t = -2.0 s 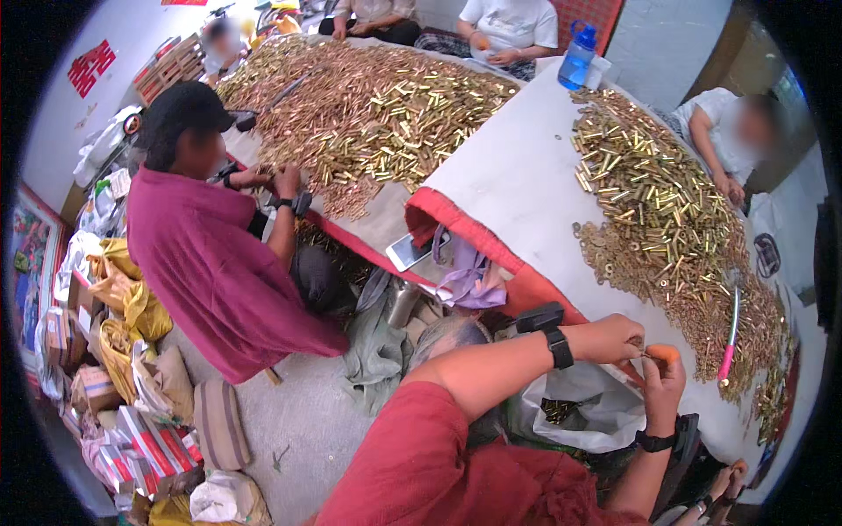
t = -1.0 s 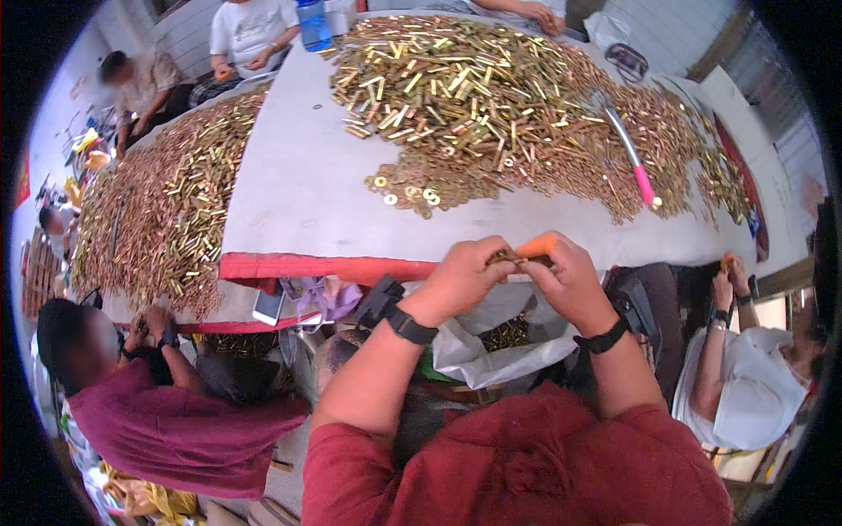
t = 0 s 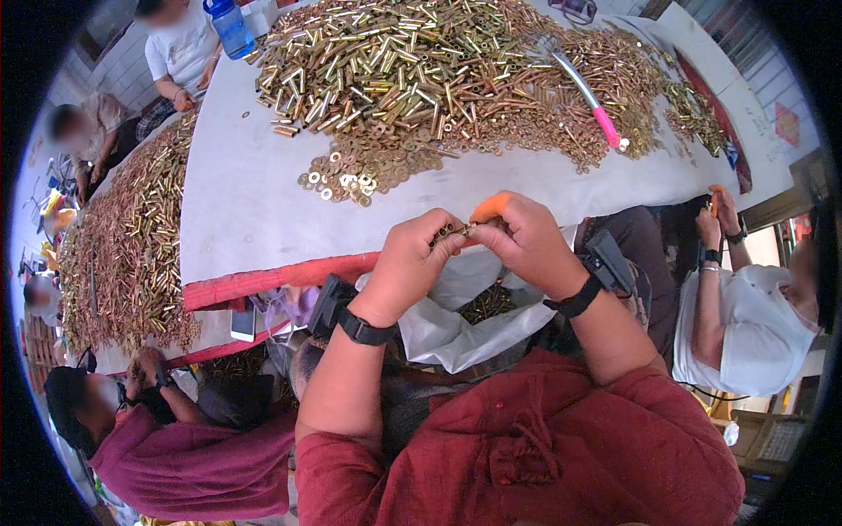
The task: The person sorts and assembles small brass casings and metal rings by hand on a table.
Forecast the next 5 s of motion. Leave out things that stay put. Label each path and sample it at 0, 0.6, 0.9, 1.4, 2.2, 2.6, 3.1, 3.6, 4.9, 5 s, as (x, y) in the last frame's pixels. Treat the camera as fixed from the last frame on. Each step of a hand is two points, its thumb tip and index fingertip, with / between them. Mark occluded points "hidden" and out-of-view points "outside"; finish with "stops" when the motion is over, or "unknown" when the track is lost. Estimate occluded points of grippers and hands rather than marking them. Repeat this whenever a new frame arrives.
bunch of brass casings: (441, 234) (449, 235) (420, 216) (421, 218) (394, 200) (391, 192) (382, 193) (366, 191) (396, 193) (398, 195)
brass casing assembly with ring: (464, 230) (475, 230) (445, 204) (448, 204) hidden hidden hidden hidden hidden hidden
brass bolt with casing: hidden hidden hidden hidden hidden hidden (448, 126) (437, 190) (410, 191) (411, 192)
left hand: (461, 241)/(454, 234) (469, 240)/(463, 235) (445, 216)/(445, 216) (446, 216)/(447, 215) (413, 207)/(409, 182) (399, 189)/(410, 189) (385, 187)/(398, 187) (372, 186)/(382, 181) (400, 187)/(409, 192) (407, 194)/(413, 198)
right hand: (477, 231)/(481, 221) (481, 206)/(485, 217) (476, 221)/(475, 226) (478, 204)/(464, 205) (445, 157)/(438, 142) (457, 160)/(453, 148) (456, 134)/(453, 122) (460, 188)/(466, 182) (460, 159)/(461, 147) (457, 160)/(460, 151)

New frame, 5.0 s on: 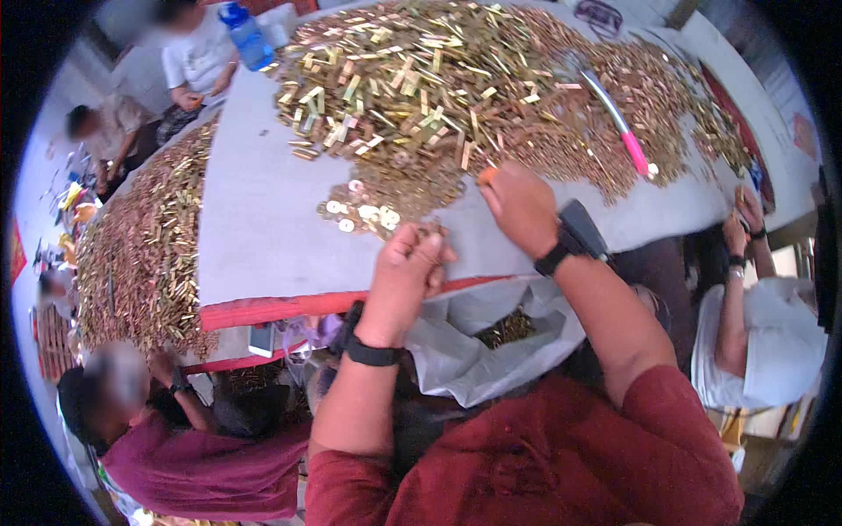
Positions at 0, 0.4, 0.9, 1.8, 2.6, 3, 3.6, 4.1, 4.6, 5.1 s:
bunch of brass casings: (425, 233) (445, 244) (433, 243) (444, 266) (428, 253) (438, 256) (450, 267) (458, 266) (464, 266) (465, 267)
brass bolt with casing: (438, 230) (460, 237) (451, 232) (468, 254) (451, 236) (462, 244) (474, 262) stops
left hand: (434, 232)/(440, 235) (463, 245)/(465, 245) (453, 242)/(455, 245) (466, 262)/(467, 268) (447, 245)/(451, 242) (457, 253)/(460, 253) (470, 272)/(468, 267) (475, 273)/(475, 267) stops
right hand: (486, 193)/(489, 183) (499, 203)/(505, 194) (493, 202)/(492, 192) (482, 244)/(478, 234) (489, 198)/(487, 184) (478, 243)/(467, 230) (487, 266)/(487, 250) (492, 263)/(495, 249) (492, 266)/(494, 253) (491, 261)/(500, 254)

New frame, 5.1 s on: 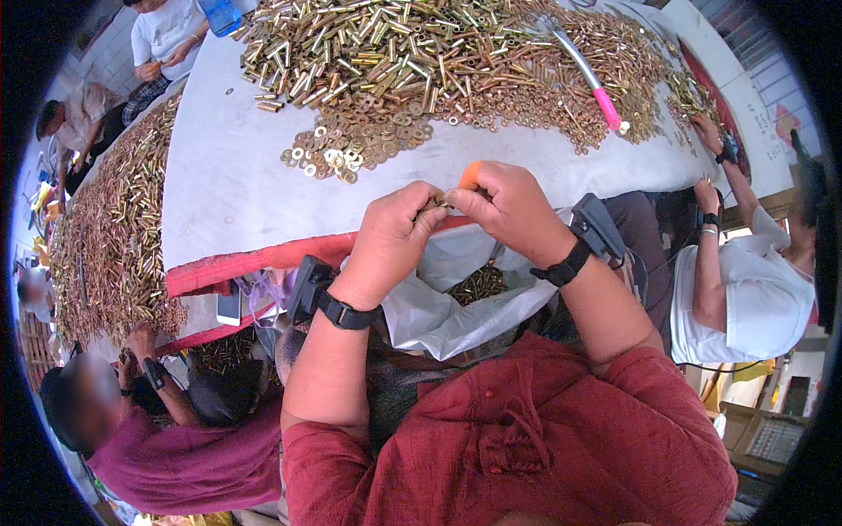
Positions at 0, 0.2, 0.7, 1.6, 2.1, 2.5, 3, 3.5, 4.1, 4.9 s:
right hand: (456, 198)/(466, 191) (450, 196)/(460, 196) (446, 188)/(453, 188) (459, 196)/(455, 181) (456, 193)/(459, 191) (462, 203)/(464, 189) (459, 195)/(466, 196) (468, 184)/(461, 194) (470, 196)/(465, 187) (463, 201)/(475, 204)

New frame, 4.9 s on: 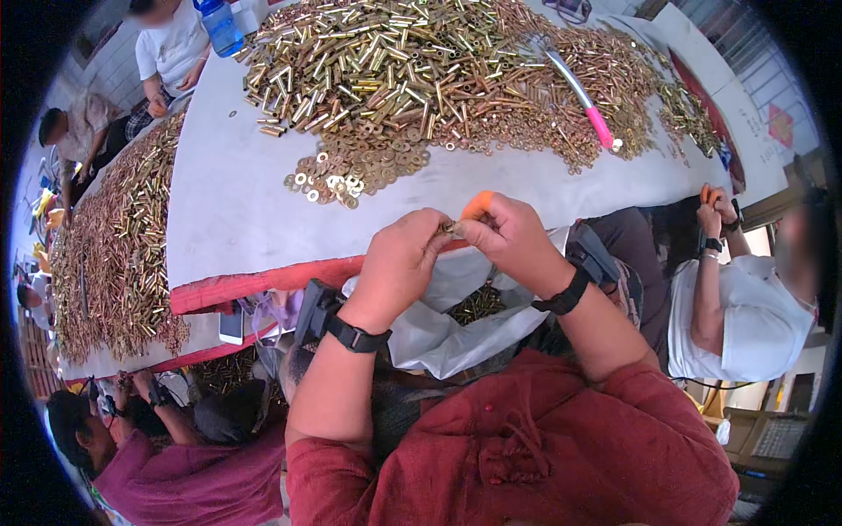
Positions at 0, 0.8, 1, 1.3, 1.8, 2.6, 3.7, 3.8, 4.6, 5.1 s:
bunch of brass casings: hidden (433, 228) (433, 228) (433, 228) (432, 229) (427, 223) (398, 212) (400, 215) (417, 219) (410, 217)
brass bolt with casing: (451, 227) (451, 224) (451, 223) (453, 227) (452, 223) (447, 218) (419, 203) (422, 206) (440, 210) (431, 206)
left hand: (446, 240)/(443, 226) (445, 235)/(442, 225) (444, 234)/(441, 223) (444, 235)/(441, 224) (446, 236)/(442, 226) (437, 229)/(433, 221) (413, 212)/(413, 211) (417, 215)/(416, 214) (434, 226)/(432, 220) (428, 219)/(426, 215)
right hand: (460, 226)/(471, 227) (466, 226)/(465, 211) (463, 228)/(464, 214) (466, 224)/(471, 213) (465, 223)/(463, 212) (457, 219)/(458, 209) (465, 181)/(458, 168) (460, 191)/(450, 177) (464, 196)/(458, 215) (465, 192)/(449, 202)

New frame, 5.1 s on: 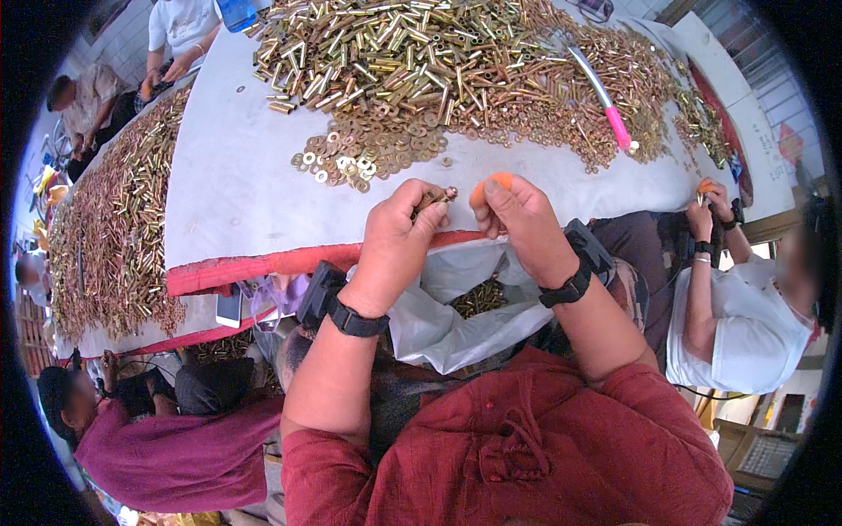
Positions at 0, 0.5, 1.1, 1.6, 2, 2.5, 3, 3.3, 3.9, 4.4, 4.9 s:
bunch of brass casings: (424, 204) (421, 208) (407, 191) (405, 183) (399, 204) (397, 218) (395, 221) (393, 210) (403, 209) (410, 208) hidden
brass bolt with casing: hidden hidden hidden hidden (460, 193) (449, 216) (446, 224) (433, 207) (405, 172) (434, 191) (440, 196)
small metal ring: hidden hidden hidden hidden hidden hidden hidden hidden hidden (440, 175) (443, 195)
left hand: (442, 208)/(440, 203) (440, 210)/(438, 205) (428, 194)/(429, 177) (407, 174)/(420, 171) (428, 196)/(430, 183) (431, 226)/(433, 215) (429, 227)/(428, 217) (434, 210)/(433, 204) (406, 182)/(419, 182) (431, 200)/(435, 203) (435, 209)/(441, 206)
right hand: (484, 182)/(465, 192) (483, 188)/(468, 193) (478, 107)/(482, 99) (489, 109)/(495, 108) (487, 202)/(488, 189) (474, 233)/(476, 225) (472, 237)/(476, 230) (452, 230)/(453, 223) (449, 145)/(449, 136) (455, 175)/(452, 166) (456, 197)/(451, 182)

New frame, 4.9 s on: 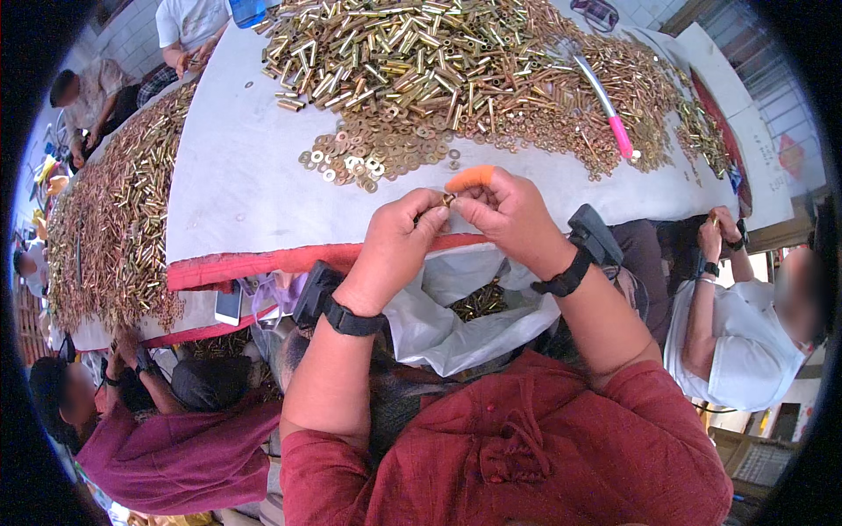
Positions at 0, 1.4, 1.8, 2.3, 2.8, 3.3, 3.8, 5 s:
brass bolt with casing: (447, 199) (451, 209) (452, 212) (456, 202) (468, 217) (482, 207) (493, 219) (462, 217)
small metal ring: (451, 197) (456, 207) (455, 212) (460, 200) hidden hidden hidden (468, 215)
left hand: (443, 211)/(448, 209) (442, 219)/(438, 216) (446, 223)/(440, 214) (448, 216)/(443, 209) (460, 227)/(459, 221) (475, 219)/(473, 214) (484, 232)/(479, 222) (458, 227)/(465, 223)
right hand: (464, 200)/(459, 185) (460, 209)/(461, 198) (454, 207)/(469, 200) (468, 206)/(463, 194) (480, 222)/(476, 208) (490, 210)/(491, 201) (497, 223)/(502, 214) (471, 229)/(475, 204)

